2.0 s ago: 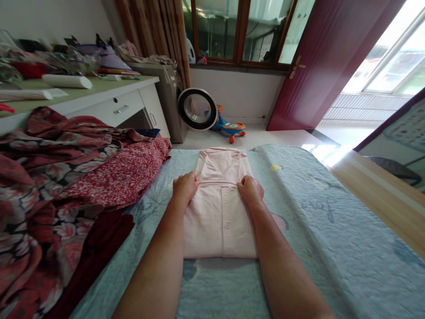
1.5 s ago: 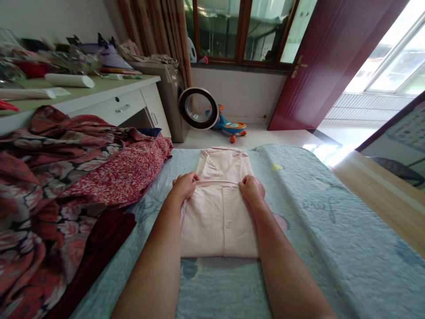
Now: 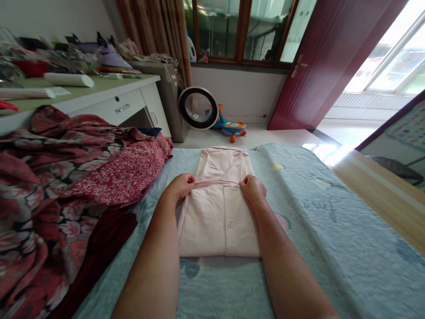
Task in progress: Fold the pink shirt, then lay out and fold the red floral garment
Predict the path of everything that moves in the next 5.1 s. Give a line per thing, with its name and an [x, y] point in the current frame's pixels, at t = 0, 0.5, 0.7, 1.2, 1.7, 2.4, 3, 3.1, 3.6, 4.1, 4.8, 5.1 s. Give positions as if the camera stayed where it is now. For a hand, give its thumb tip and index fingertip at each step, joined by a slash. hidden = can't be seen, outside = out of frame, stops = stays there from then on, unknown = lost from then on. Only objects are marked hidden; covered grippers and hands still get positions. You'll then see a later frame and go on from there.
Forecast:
left hand: [195, 186]/[195, 186] [193, 183]/[195, 182] [193, 184]/[196, 184] [195, 184]/[196, 184] [198, 183]/[199, 184] [204, 183]/[206, 183] [202, 178]/[203, 176] [210, 178]/[213, 177] [228, 189]/[229, 187] [231, 194]/[225, 183] [231, 261]/[239, 229] [226, 252]/[239, 236]
right hand: [242, 183]/[243, 185] [242, 183]/[243, 185] [242, 183]/[243, 185] [233, 180]/[229, 180] [216, 189]/[211, 187] [234, 180]/[233, 181] [234, 181]/[232, 178] [234, 182]/[231, 178] [240, 182]/[235, 178] [247, 177]/[247, 176] [259, 262]/[248, 237] [260, 254]/[246, 239]

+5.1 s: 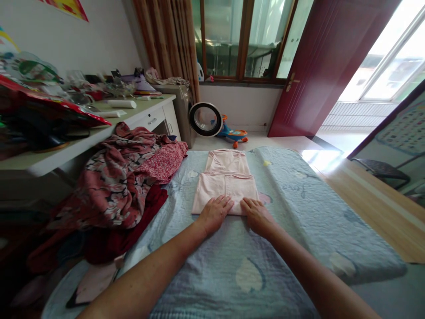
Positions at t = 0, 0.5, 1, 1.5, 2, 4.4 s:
pink button-up shirt: [226, 183] [227, 183] [227, 182] [227, 183] [228, 184] [227, 160]
left hand: [226, 211]/[235, 204] [220, 208]/[227, 201] [192, 201]/[202, 193] [195, 197]/[206, 187] [204, 192]/[209, 184] [215, 159]/[212, 157]
right hand: [248, 213]/[240, 206] [241, 209]/[234, 204] [262, 203]/[253, 198] [259, 202]/[250, 199] [254, 196]/[247, 188] [243, 158]/[245, 156]

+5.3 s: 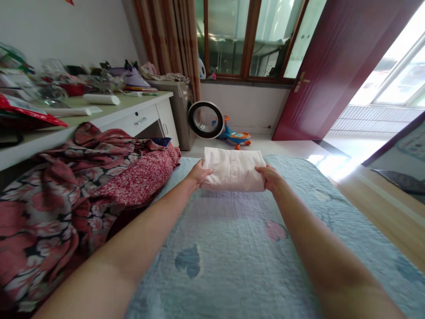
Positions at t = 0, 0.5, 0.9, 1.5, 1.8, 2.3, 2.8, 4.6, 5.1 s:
pink button-up shirt: [233, 170] [235, 240] [227, 290] [225, 292] [229, 310] [225, 286] [225, 284] [225, 300] [232, 246]
left hand: [216, 172]/[213, 161] [200, 242]/[199, 214] [172, 295]/[171, 262] [162, 308]/[164, 285] [215, 291]/[221, 256] [221, 259]/[223, 235] [216, 261]/[207, 233] [192, 270]/[194, 255] [185, 248]/[185, 220]
right hand: [254, 170]/[255, 163] [275, 241]/[270, 215] [277, 294]/[278, 265] [285, 310]/[282, 284] [254, 278]/[253, 247] [228, 262]/[230, 236] [238, 255]/[252, 234] [267, 283]/[265, 270] [291, 256]/[286, 231]

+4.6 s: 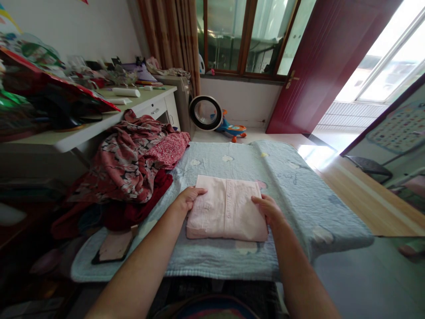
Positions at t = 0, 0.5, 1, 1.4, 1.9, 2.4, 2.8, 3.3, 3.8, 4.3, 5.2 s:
pink button-up shirt: [227, 208] [231, 172] [230, 190] [230, 196] stops
left hand: [209, 194]/[208, 190] [209, 168]/[207, 161] [199, 195]/[202, 195] [197, 208]/[206, 203] [213, 208]/[218, 207] [243, 221]/[243, 202] [243, 218]/[246, 206] [243, 210]/[245, 203] [243, 222]/[247, 211] [240, 224]/[248, 211] [207, 195]/[212, 186]
right hand: [251, 199]/[250, 197] [261, 175]/[260, 168] [256, 199]/[256, 195] [261, 207]/[259, 204] [248, 209]/[248, 205] [259, 208]/[256, 205] [254, 212]/[251, 211] [256, 210]/[253, 211] [265, 214]/[261, 217] [241, 199]/[243, 187] [224, 202]/[226, 188]

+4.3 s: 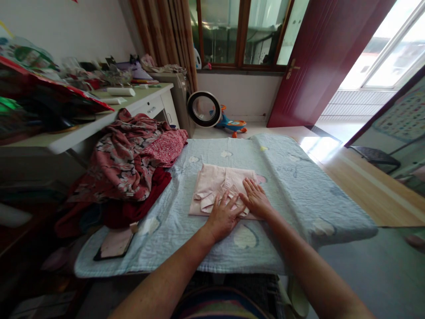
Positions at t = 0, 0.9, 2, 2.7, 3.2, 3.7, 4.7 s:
left hand: [238, 218]/[247, 205] [206, 191]/[210, 181] [193, 197]/[198, 195] [199, 193]/[196, 189] [197, 190]/[195, 187] [199, 191]/[195, 182] [225, 184]/[219, 173]
right hand: [240, 193]/[242, 182] [222, 197]/[224, 184] [222, 197]/[223, 184] [223, 198]/[223, 185] [223, 197]/[224, 184] [223, 197]/[224, 184] [227, 181]/[230, 172]

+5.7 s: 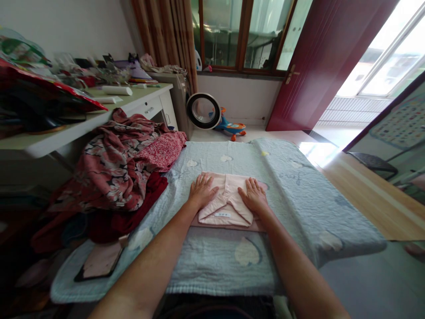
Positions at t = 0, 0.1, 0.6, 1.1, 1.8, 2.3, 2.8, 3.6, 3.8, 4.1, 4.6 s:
pink button-up shirt: [228, 200] [227, 199] [227, 200] [228, 200] [227, 209] [226, 209] [229, 208] [220, 212] [221, 212] [220, 210] [226, 214]
left hand: [217, 188]/[213, 178] [213, 190]/[208, 179] [207, 200]/[204, 196] [207, 193]/[206, 187] [200, 183]/[202, 170] [201, 212]/[200, 206] [209, 202]/[207, 194] [200, 193]/[197, 180] [193, 209]/[183, 195] [198, 210]/[194, 204] [201, 208]/[195, 196]
right hand: [240, 188]/[247, 181] [245, 189]/[251, 181] [252, 193]/[252, 192] [255, 196]/[250, 190] [271, 224]/[274, 216] [244, 189]/[245, 187] [247, 193]/[248, 190] [251, 224]/[252, 228] [254, 201]/[255, 202] [246, 200]/[249, 202] [254, 210]/[255, 208]

